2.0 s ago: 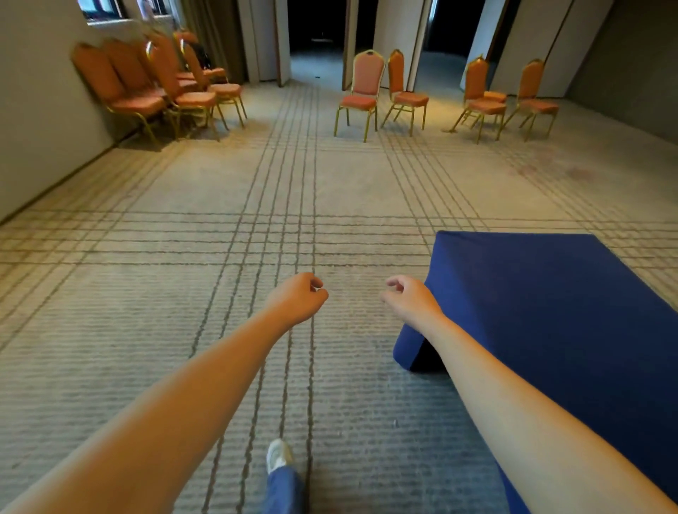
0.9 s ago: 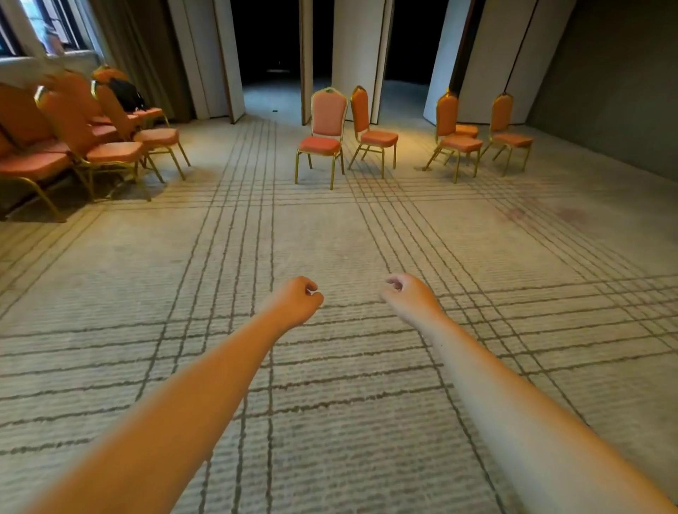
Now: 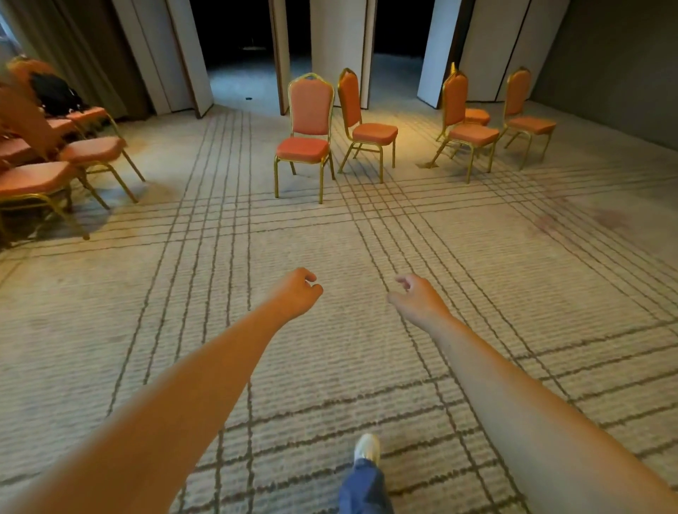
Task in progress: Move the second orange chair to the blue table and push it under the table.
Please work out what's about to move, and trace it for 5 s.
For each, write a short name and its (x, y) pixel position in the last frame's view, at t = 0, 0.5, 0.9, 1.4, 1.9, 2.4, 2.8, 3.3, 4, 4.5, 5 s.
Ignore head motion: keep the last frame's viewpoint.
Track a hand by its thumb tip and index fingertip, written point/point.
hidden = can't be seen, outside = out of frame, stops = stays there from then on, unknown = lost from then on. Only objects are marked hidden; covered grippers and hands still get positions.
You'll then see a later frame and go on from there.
left hand: (321, 284)/(312, 277) (328, 179)/(322, 179) (328, 141)/(323, 144) (332, 115)/(328, 118) (330, 100)/(327, 103) (319, 91)/(316, 95) (307, 98)/(303, 103) (304, 105)/(302, 111) (297, 124)/(296, 130) (294, 138)/(291, 145) (290, 148)/(289, 154)
right hand: (385, 289)/(394, 275) (370, 175)/(375, 172) (359, 137)/(365, 135) (356, 113)/(360, 112) (349, 91)/(351, 91) (334, 82)/(334, 82) (322, 89)/(321, 90) (314, 100)/(312, 103) (308, 113)/(306, 116) (306, 127)/(305, 131) (302, 135)/(304, 139)

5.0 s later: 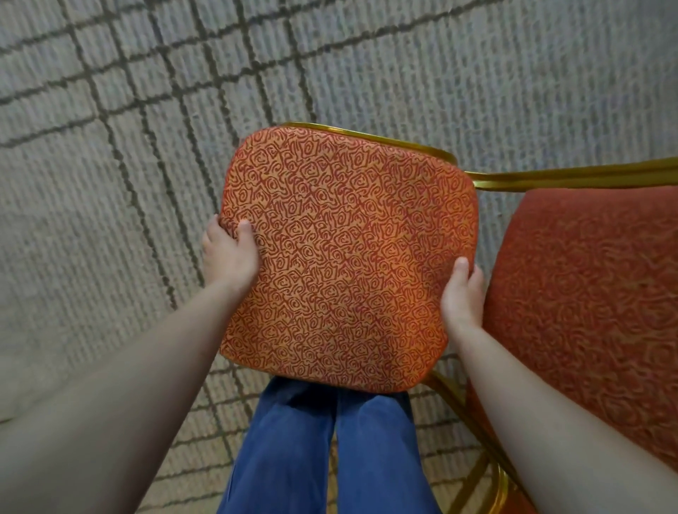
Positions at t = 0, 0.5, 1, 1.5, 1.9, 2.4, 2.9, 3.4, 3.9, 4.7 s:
orange chair with gold frame: (429, 267) (428, 268) (429, 264) (427, 271) (421, 269) (456, 280) (468, 286) (217, 302) outside hidden
left hand: (240, 218)/(214, 216) (209, 207)/(216, 218) (212, 201)/(240, 218) (195, 206)/(227, 223) (138, 214)/(188, 231) outside/(98, 239) outside outside outside unknown
right hand: (462, 260)/(471, 262) (479, 259)/(455, 260) (472, 253)/(439, 254) (471, 257)/(435, 258) (478, 245)/(434, 248) (598, 225)/(492, 250) outside/(507, 203) (329, 54)/(261, 171) outside unknown

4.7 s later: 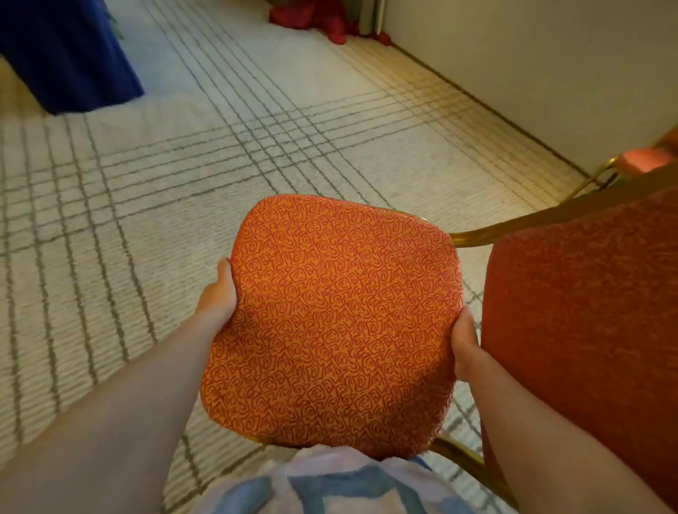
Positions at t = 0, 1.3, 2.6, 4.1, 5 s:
orange chair with gold frame: (411, 334) (296, 115) (222, 15) outside outside
left hand: (226, 258)/(228, 289) (164, 73)/(175, 110) outside/(131, 8) outside outside
right hand: (460, 303)/(429, 305) (319, 91)/(309, 107) (239, 2)/(235, 18) outside outside

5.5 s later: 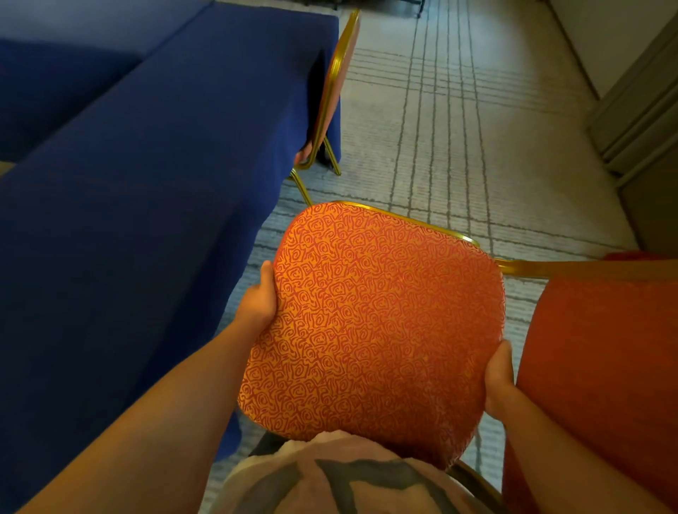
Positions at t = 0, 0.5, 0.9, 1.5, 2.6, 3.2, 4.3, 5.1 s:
orange chair with gold frame: (449, 344) (434, 208) (431, 162) (404, 194) (394, 226) stops
left hand: (269, 259)/(277, 284) (291, 134)/(295, 169) (311, 112)/(313, 144) (306, 164)/(305, 187) (309, 195)/(305, 214) (324, 197)/(312, 201) (426, 114)/(425, 119) (465, 101)/(467, 98)
right hand: (501, 340)/(469, 340) (474, 202)/(453, 211) (461, 156)/(446, 168) (426, 187)/(413, 196) (412, 219)/(399, 227) (397, 207)/(403, 220) (447, 115)/(450, 122) (492, 102)/(487, 100)

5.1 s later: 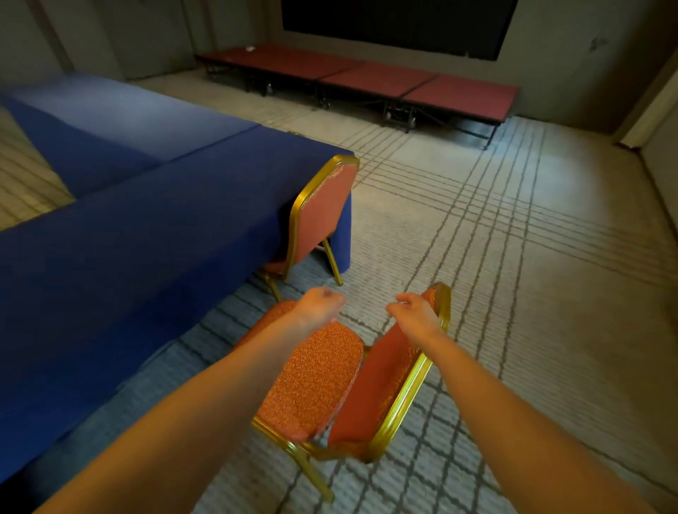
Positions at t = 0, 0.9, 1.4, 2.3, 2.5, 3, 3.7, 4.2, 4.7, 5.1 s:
orange chair with gold frame: (334, 387) (334, 387) (334, 387) (334, 387) (340, 375) (339, 373) (307, 345) (278, 320) (254, 315) (245, 307)
left hand: (341, 298)/(335, 299) (408, 321)/(410, 334) (394, 335)/(403, 346) (346, 397)/(340, 417) (347, 404)/(333, 429) (343, 405)/(341, 441) (300, 367)/(300, 400) (262, 335)/(260, 367) (224, 331)/(211, 362) (211, 317)/(199, 346)
right hand: (387, 304)/(396, 295) (439, 302)/(426, 306) (416, 298)/(421, 306) (386, 330)/(385, 327) (383, 331)/(380, 330) (381, 331)/(392, 324) (345, 301)/(359, 305) (314, 274)/(329, 281) (292, 279)/(308, 287) (280, 271)/(297, 279)

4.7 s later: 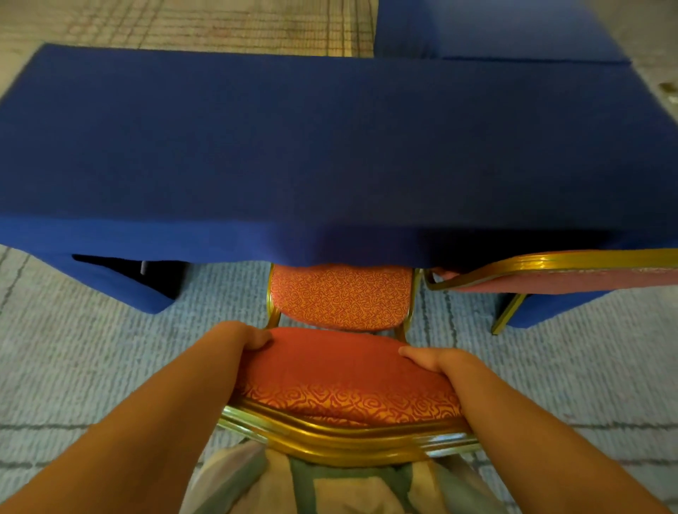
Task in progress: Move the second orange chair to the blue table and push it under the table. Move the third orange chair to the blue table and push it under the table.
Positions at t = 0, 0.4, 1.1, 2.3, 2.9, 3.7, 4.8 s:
orange chair with gold frame: (339, 320) (341, 298) (354, 274) (349, 280) (349, 280) (349, 280) hidden
left hand: (273, 333)/(244, 343) (283, 301)/(255, 312) (303, 258)/(277, 270) (364, 244)/(340, 253) (355, 228)/(350, 249) (174, 288)/(167, 274) outside
right hand: (396, 347)/(408, 367) (400, 316)/(411, 339) (409, 268)/(427, 261) (424, 240)/(433, 256) (426, 245)/(432, 268) (235, 238)/(228, 237) outside

